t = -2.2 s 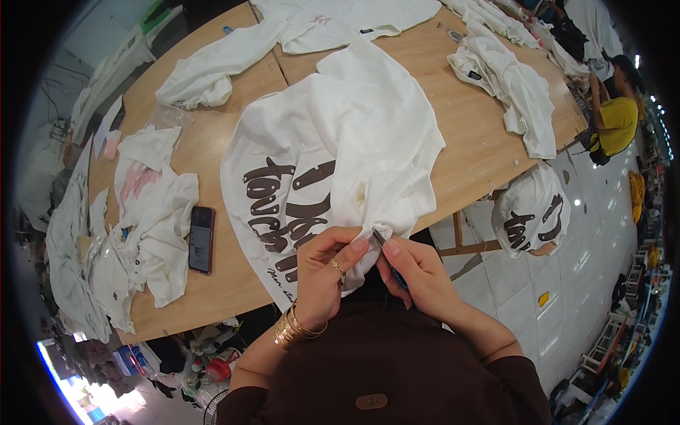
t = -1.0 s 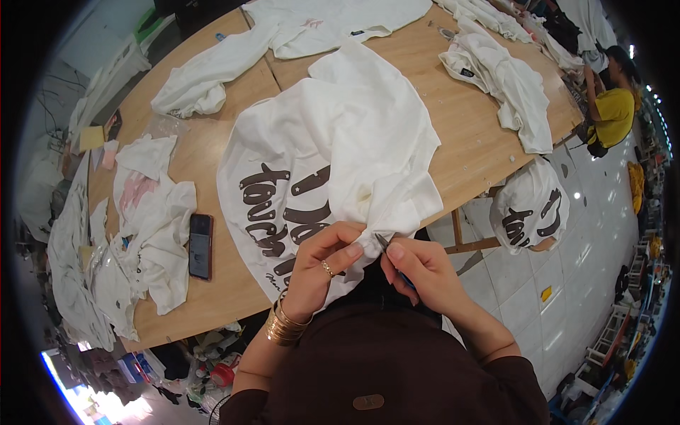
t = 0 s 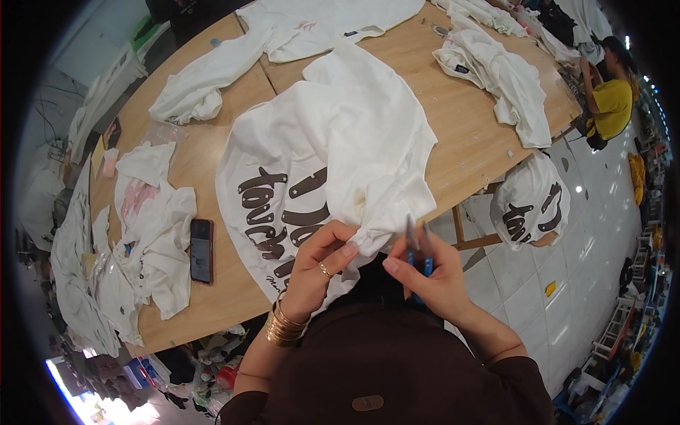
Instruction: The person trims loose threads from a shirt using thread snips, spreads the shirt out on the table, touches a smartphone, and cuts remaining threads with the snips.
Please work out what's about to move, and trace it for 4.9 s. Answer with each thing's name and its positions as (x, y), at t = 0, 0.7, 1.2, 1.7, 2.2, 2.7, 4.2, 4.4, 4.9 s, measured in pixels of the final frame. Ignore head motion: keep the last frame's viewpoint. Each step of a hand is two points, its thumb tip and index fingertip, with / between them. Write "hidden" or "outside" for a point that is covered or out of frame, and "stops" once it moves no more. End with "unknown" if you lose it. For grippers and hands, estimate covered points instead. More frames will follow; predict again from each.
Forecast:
white shirt with dark "Don't touch me" lettering: (324, 167) (329, 166) (330, 166) (330, 167) (330, 167) (331, 167) (333, 172) (331, 175) (326, 185)
blue-handled thread snips: (419, 258) (425, 229) (400, 263) (400, 263) (395, 270) (396, 272) (439, 182) (431, 177) (428, 156)
left hand: (352, 246)/(361, 243) (358, 242)/(356, 232) (359, 239)/(363, 234) (362, 241)/(366, 235) (365, 243)/(367, 236) (367, 245)/(367, 239) (371, 234)/(373, 210) (370, 210)/(371, 182) (346, 162)/(340, 161)
right hand: (389, 260)/(395, 260) (396, 231)/(401, 224) (386, 268)/(390, 266) (385, 268)/(390, 267) (396, 248)/(391, 279) (397, 249)/(392, 279) (409, 189)/(414, 184) (402, 186)/(406, 179) (402, 168)/(394, 156)

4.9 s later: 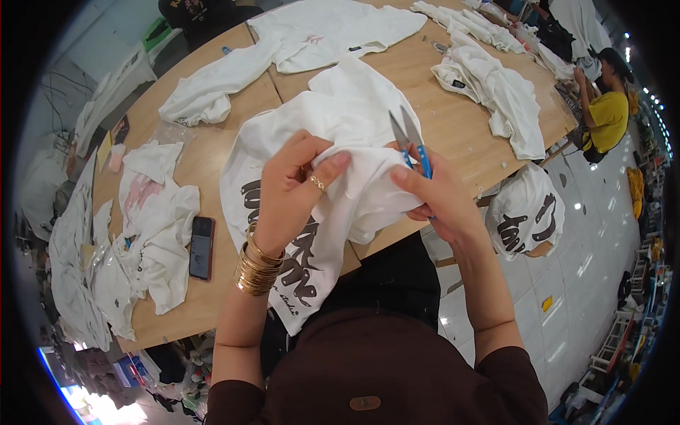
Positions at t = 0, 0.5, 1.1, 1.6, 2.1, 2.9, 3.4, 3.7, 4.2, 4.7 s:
white shirt with dark "Don't touch me" lettering: (324, 181) (333, 162) (353, 165) (357, 166) (361, 167) stops
blue-handled thread snips: (416, 156) (439, 177) (451, 193) (458, 228) (424, 247) stops
left hand: (343, 160)/(337, 160) (367, 184)/(360, 169) (401, 218)/(397, 215) (400, 220)/(398, 220) (399, 221)/(397, 223) (399, 223)/(400, 221) (401, 222)/(404, 220) (403, 220)/(405, 220) (399, 219)/(402, 221) (401, 226)/(403, 215)
right hand: (392, 165)/(387, 158) (411, 180)/(406, 183) (430, 198)/(428, 197) (460, 220)/(456, 216) (416, 251)/(413, 240) (418, 249)/(414, 240) (419, 250)/(418, 239) (418, 249)/(416, 237) (416, 245)/(415, 242) (418, 243)/(416, 245)

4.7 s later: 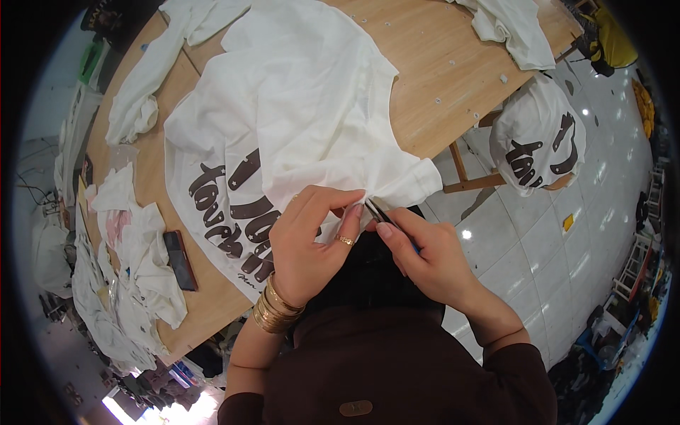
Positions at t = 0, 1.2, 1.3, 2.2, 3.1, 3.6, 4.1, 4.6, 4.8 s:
white shirt with dark "Don't touch me" lettering: (279, 141) (279, 144) (279, 144) (278, 143) (272, 149) stops
blue-handled thread snips: (398, 231) (391, 268) (392, 269) (435, 226) (394, 228) (412, 241) (397, 266) (402, 266) (403, 265)
left hand: (354, 209)/(353, 195) (356, 226)/(358, 221) (356, 228)/(358, 222) (350, 228)/(352, 222) (344, 235)/(341, 225) (344, 247)/(350, 247) (362, 246)/(366, 241) (366, 241)/(370, 237) (368, 244)/(372, 239)
right hand: (381, 231)/(384, 229) (394, 234)/(379, 267) (396, 234)/(379, 267) (399, 218)/(402, 200) (391, 229)/(374, 206) (386, 236)/(382, 220) (382, 274)/(394, 272) (389, 272)/(398, 268) (388, 272)/(395, 267)

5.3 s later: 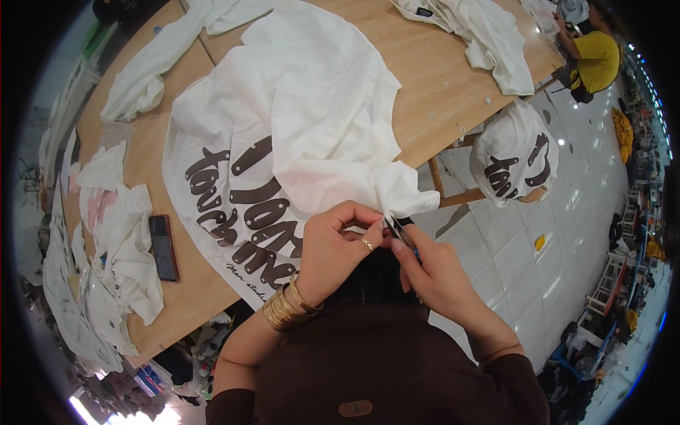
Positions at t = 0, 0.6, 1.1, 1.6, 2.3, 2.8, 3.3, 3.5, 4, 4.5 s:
white shirt with dark "Don't touch me" lettering: (285, 138) (286, 138) (285, 139) (285, 139) (278, 144) (274, 161) stops
blue-handled thread snips: (406, 240) (409, 255) (412, 262) (410, 258) (407, 257) (380, 238) (367, 239) (368, 240) (363, 240) hidden
left hand: (382, 223)/(382, 221) (379, 224)/(379, 218) (381, 229)/(378, 222) (381, 231)/(376, 225) (377, 234)/(372, 227) (210, 258)/(195, 251) (195, 249)/(181, 251) (196, 240)/(181, 243) stops
right hand: (395, 246)/(398, 246) (407, 226)/(400, 256) (407, 228)/(399, 262) (405, 225)/(402, 257) (403, 225)/(399, 257) (375, 235)/(384, 249) (352, 246)/(369, 249) stops

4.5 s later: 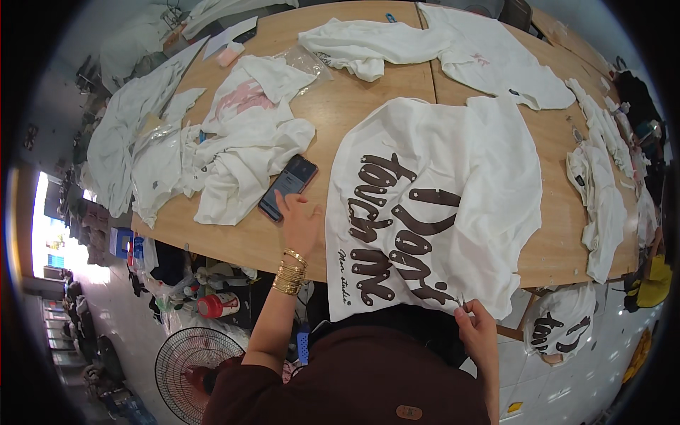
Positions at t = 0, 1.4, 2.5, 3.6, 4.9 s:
left hand: (321, 209)/(305, 201) (336, 195)/(320, 187) (338, 192)/(323, 184) (326, 210)/(311, 201) (333, 200)/(317, 193)

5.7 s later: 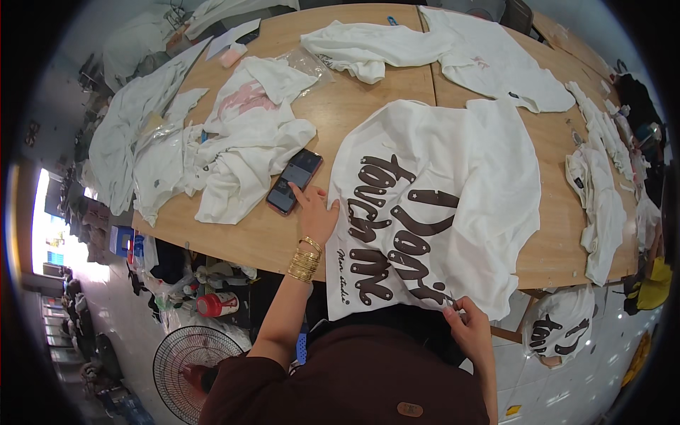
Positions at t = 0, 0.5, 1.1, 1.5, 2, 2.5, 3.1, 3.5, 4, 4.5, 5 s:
blue-handled thread snips: (457, 308) (458, 309) (487, 318) (526, 311) (507, 319) (515, 316) (486, 340) (486, 340) (486, 335) (485, 339) (483, 340)
left hand: (338, 202)/(320, 193) (335, 203)/(317, 194) (437, 270)/(429, 263) (447, 306)/(445, 300) (485, 312)/(493, 300) (489, 297)/(489, 294) (486, 307)/(493, 301) stops
right hand: (445, 309)/(452, 318) (447, 310)/(452, 317) (473, 310)/(475, 317) (514, 311)/(515, 306) (496, 314)/(503, 309) (509, 311)/(518, 303) (488, 325)/(480, 314) (490, 323)/(481, 315) (500, 314)/(482, 329) (502, 318)/(478, 332) (502, 320)/(480, 331)

